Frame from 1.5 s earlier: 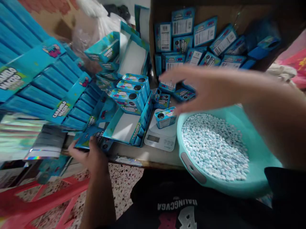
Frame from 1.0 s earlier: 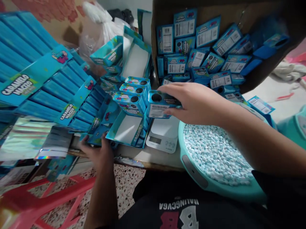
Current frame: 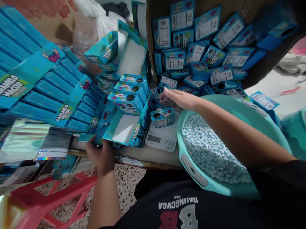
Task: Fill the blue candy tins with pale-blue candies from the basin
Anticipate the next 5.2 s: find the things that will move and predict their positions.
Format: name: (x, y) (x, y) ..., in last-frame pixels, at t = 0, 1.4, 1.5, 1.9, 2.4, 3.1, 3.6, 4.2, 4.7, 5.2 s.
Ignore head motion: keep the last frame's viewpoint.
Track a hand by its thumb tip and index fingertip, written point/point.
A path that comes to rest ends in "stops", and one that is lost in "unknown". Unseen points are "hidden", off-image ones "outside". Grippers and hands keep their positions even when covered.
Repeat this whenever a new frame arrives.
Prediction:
blue candy tin: (163, 118) (164, 118) (163, 118) (163, 118) (163, 118) (162, 116) (163, 108) (163, 111) stops
left hand: (106, 137)/(99, 136) (166, 156)/(168, 147) (166, 155)/(167, 146) (166, 155)/(167, 146) (166, 153)/(164, 142) (167, 155)/(163, 141) (170, 154)/(166, 141) (166, 153)/(165, 141) (165, 150)/(167, 141) (168, 151)/(168, 141)
right hand: (162, 90)/(158, 101) (160, 116)/(157, 112) (159, 115)/(157, 112) (159, 110)/(159, 113) (159, 113)/(158, 112) (162, 122)/(161, 115) (160, 108)/(160, 104) (162, 113)/(162, 109) stops

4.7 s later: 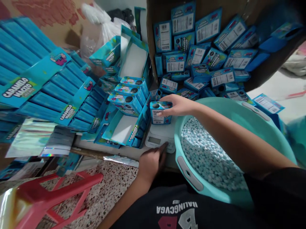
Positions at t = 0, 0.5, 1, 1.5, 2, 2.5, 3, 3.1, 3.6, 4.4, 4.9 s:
blue candy tin: (161, 113) (162, 113) (161, 113) (162, 113) (161, 114) (162, 116) (162, 116) (162, 116) (162, 116) (190, 101) (198, 109)
left hand: (164, 152)/(166, 143) (166, 153)/(167, 143) (161, 155)/(162, 147) (161, 154)/(164, 150) (162, 154)/(164, 151) (161, 154)/(164, 150) (161, 154)/(164, 151) (161, 154)/(164, 151) (162, 153)/(164, 150) (196, 106)/(184, 85) (192, 119)/(216, 112)
right hand: (159, 116)/(161, 112) (159, 115)/(159, 111) (159, 116)/(159, 111) (159, 116)/(159, 111) (158, 118)/(159, 113) (156, 111)/(156, 111) (156, 110)/(157, 112) (156, 111)/(157, 112) (157, 117)/(155, 113) (227, 83)/(207, 87) (210, 92)/(200, 95)

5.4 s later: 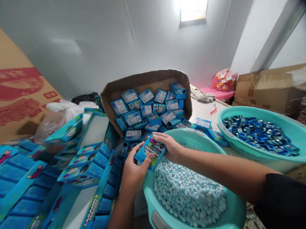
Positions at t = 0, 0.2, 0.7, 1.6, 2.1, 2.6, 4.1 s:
blue candy tin: (150, 152) (152, 152) (152, 152) (150, 149) (148, 151) (151, 153) (126, 169)
left hand: (151, 153)/(141, 142) (154, 157)/(149, 148) (150, 160)/(151, 153) (150, 155)/(137, 145) (150, 159)/(141, 153) (149, 161)/(139, 155) (126, 176)/(117, 169)
right hand: (152, 134)/(151, 133) (159, 129)/(153, 134) (157, 134)/(152, 137) (157, 137)/(154, 139) (156, 137)/(155, 139) (157, 136)/(155, 139) (144, 158)/(145, 154)

